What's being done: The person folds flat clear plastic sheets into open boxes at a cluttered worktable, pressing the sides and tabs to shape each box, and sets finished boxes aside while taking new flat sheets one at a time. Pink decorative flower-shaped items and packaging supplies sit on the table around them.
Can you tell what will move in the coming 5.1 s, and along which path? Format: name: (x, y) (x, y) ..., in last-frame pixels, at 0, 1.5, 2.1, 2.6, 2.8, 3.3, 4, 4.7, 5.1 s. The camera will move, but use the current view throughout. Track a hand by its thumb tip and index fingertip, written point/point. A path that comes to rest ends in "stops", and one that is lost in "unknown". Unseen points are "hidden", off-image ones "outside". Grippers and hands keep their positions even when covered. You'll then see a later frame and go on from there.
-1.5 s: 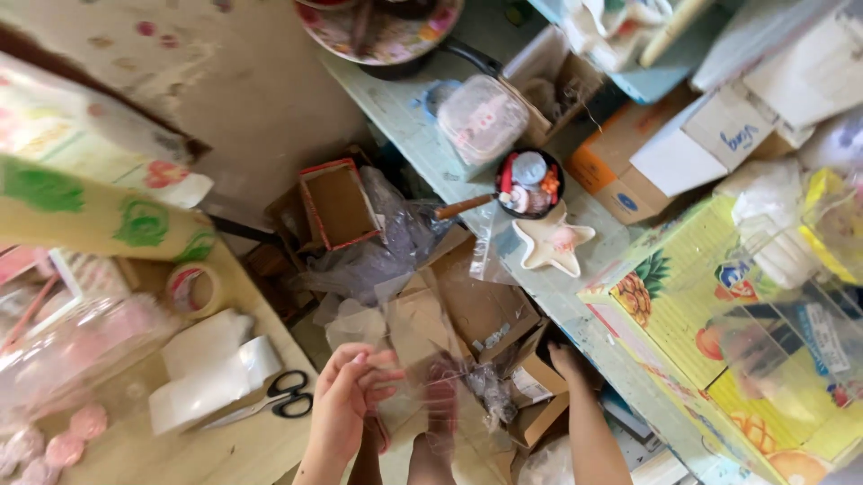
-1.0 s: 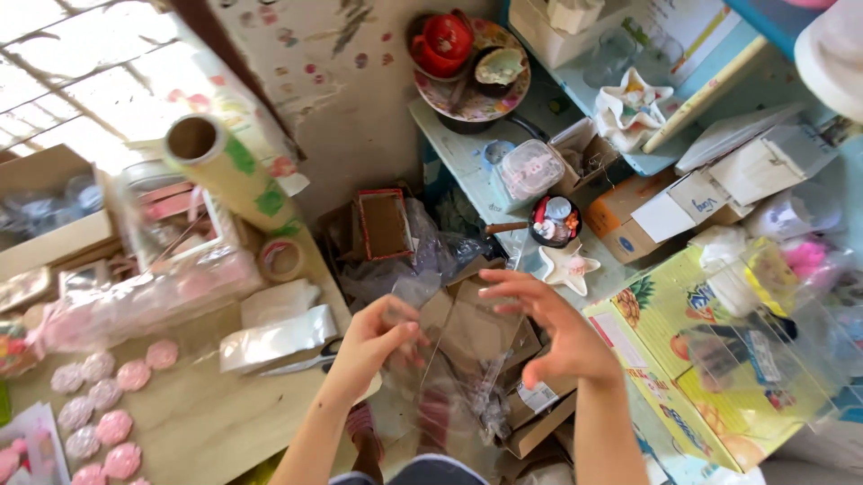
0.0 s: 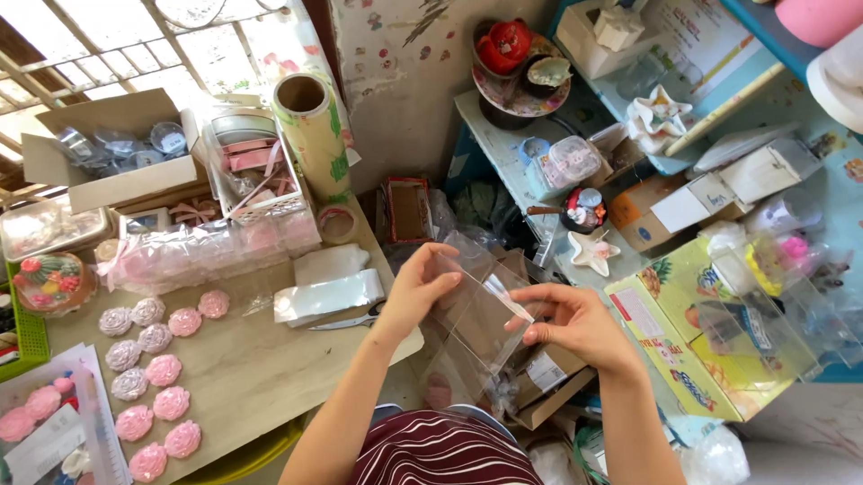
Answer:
clear plastic folding box: (479, 307) (477, 326) (487, 302) (480, 320) (477, 322) (477, 339) (487, 344) (484, 350) (481, 321)
left hand: (457, 274)/(455, 256) (421, 320)/(465, 261) (467, 341)/(464, 271) (464, 361)/(471, 323) (466, 357)/(469, 324) (465, 346)/(461, 316) (478, 380)/(466, 276) (475, 400)/(489, 367) (470, 355)/(471, 309)
right hand: (525, 332)/(511, 298) (493, 354)/(518, 265) (501, 354)/(533, 287) (519, 370)/(525, 285) (513, 375)/(517, 283) (517, 350)/(508, 309) (505, 370)/(524, 314) (510, 312)/(498, 298) (568, 314)/(603, 285)

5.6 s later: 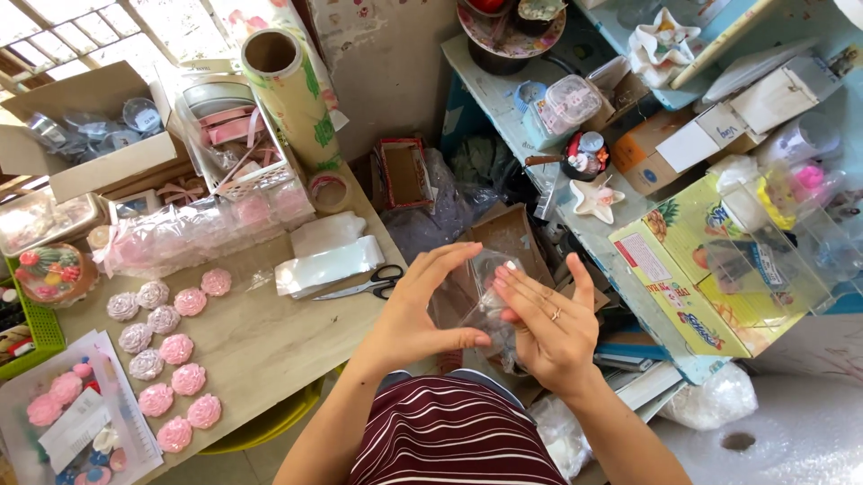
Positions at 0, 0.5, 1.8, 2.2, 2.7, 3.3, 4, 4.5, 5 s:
clear plastic folding box: (483, 294) (485, 281) (477, 316) (459, 292) (447, 282) (450, 272) (459, 274) (391, 302) (272, 340)
left hand: (487, 344)/(476, 249) (474, 333)/(461, 257) (470, 382)/(492, 349) (466, 334)/(489, 318) (448, 308)/(477, 297) (431, 257)/(435, 230) (448, 314)/(413, 216) (385, 317)/(365, 259) (247, 359)/(255, 347)
right hand: (510, 300)/(500, 283) (502, 309)/(508, 281) (512, 350)/(523, 323) (508, 304)/(510, 310) (488, 282)/(501, 288) (512, 284)/(505, 214) (467, 321)/(530, 211) (429, 326)/(408, 251) (293, 331)/(300, 321)

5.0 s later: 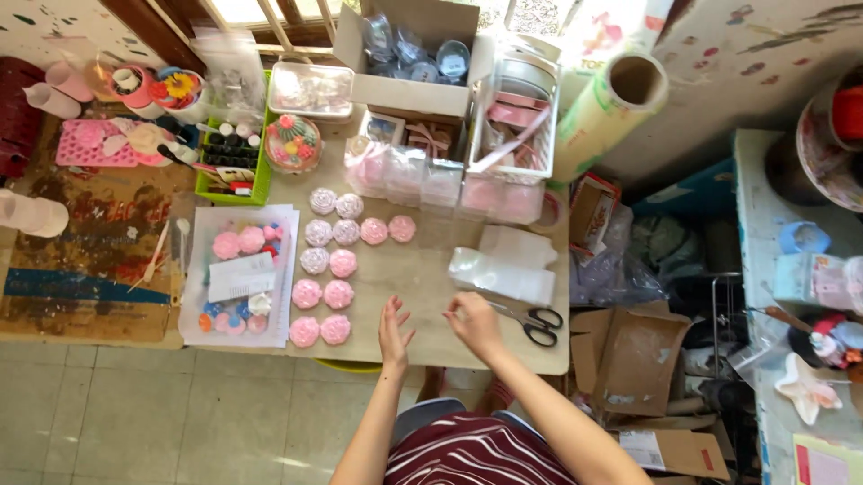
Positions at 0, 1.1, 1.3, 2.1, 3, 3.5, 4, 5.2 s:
clear plastic folding box: (426, 310) (418, 267) stops
clear plastic folding box: hidden (509, 275) (505, 269) (619, 320) (698, 365) (737, 396) (774, 442) (760, 447)
left hand: (391, 305)/(396, 295) (379, 287)/(385, 276) (383, 292)/(391, 283) (621, 343)/(611, 268) (679, 334)/(685, 300) (699, 347)/(704, 324) (747, 389)/(754, 372) (785, 460)/(793, 454)
right hand: (445, 314)/(456, 309) (519, 285)/(513, 279) (544, 266)/(537, 256) (628, 366)/(623, 346) (688, 457)/(697, 431) (716, 464)/(740, 454) outside/(754, 480) outside

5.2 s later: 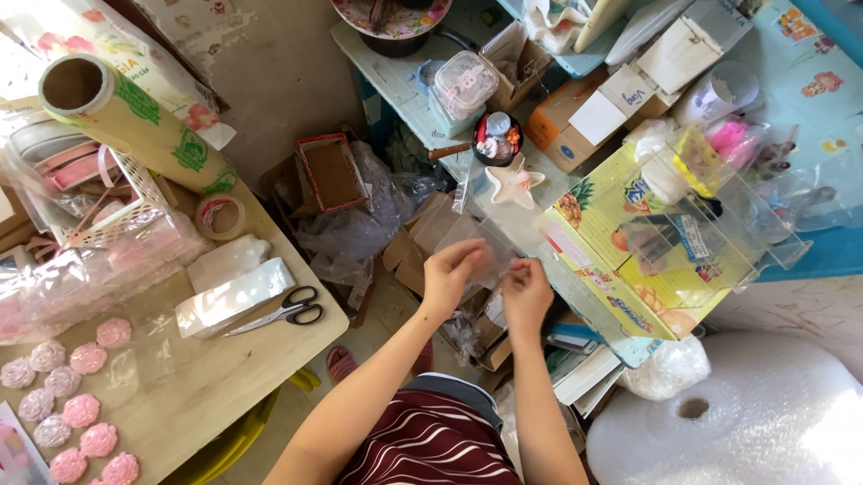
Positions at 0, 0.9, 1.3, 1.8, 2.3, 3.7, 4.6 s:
clear plastic folding box: (472, 256) (484, 309) (458, 332) (435, 345) (426, 346) (413, 367) (410, 300)
left hand: (477, 254)/(483, 244) (483, 289)/(477, 260) (456, 292)/(469, 259) (434, 301)/(445, 266) (425, 304)/(437, 272) (431, 287)/(441, 278) (369, 219)/(374, 209)
right hand: (508, 274)/(514, 268) (517, 266)/(518, 254) (490, 269)/(488, 255) (473, 271)/(465, 262) (465, 272)/(455, 263) (445, 324)/(443, 330) (450, 363)/(455, 314)

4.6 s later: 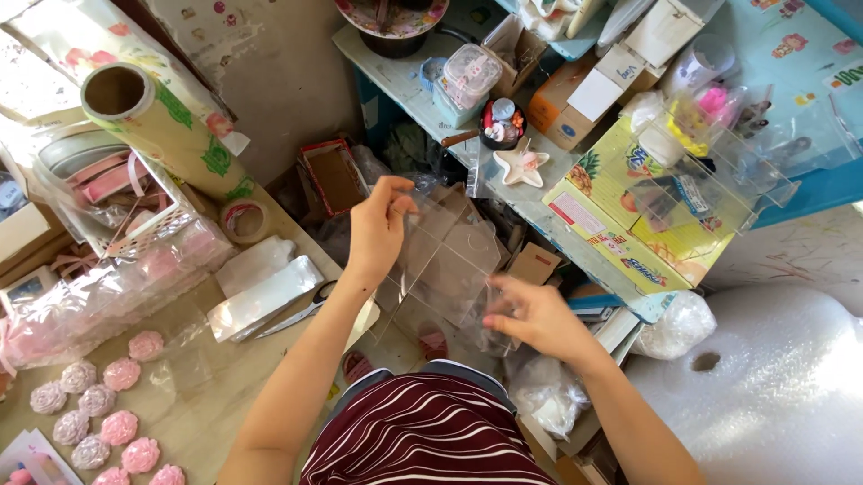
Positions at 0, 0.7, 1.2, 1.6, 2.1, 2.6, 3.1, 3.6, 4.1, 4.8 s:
clear plastic folding box: (445, 269) (464, 307) (451, 327) (388, 267) (437, 309) (433, 288) (431, 290) (457, 356) (405, 324) (423, 339)
thin clear protective film: (492, 323) (490, 305) (487, 300) (576, 282) (516, 287) (463, 282) (487, 287) (480, 263) (468, 284) (480, 302)
left hand: (401, 197)/(405, 187) (433, 299)/(456, 243) (404, 292)/(440, 268) (355, 268)/(368, 238) (388, 241)/(395, 238) (403, 243)/(401, 219) (397, 231)/(394, 211) (475, 267)/(468, 261) (449, 270)/(457, 237) (448, 300)/(462, 294)
right hand: (488, 324)/(487, 280) (511, 295)/(497, 301) (502, 290)/(503, 276) (603, 246)/(599, 272) (524, 245)/(521, 246) (467, 257)/(462, 242) (468, 286)/(466, 280) (482, 247)/(487, 248) (478, 280)/(470, 274) (482, 304)/(479, 299)

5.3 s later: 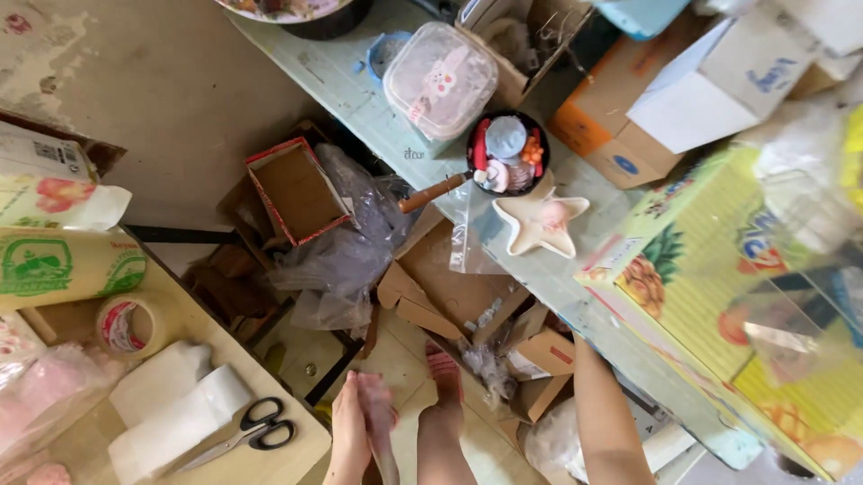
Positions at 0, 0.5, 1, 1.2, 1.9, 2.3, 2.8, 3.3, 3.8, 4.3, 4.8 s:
clear plastic folding box: (379, 428) (413, 373) (404, 469) outside outside outside outside outside outside outside outside
left hand: (350, 375)/(376, 378) (373, 363)/(379, 353) (342, 428)/(343, 397) (299, 483)/(297, 430) outside outside/(267, 421) outside/(344, 429) outside/(287, 466) outside outside outside
right hand: (537, 303)/(550, 297) (543, 313)/(555, 293) (497, 376)/(490, 331) outside/(420, 476) outside outside outside outside outside outside unknown

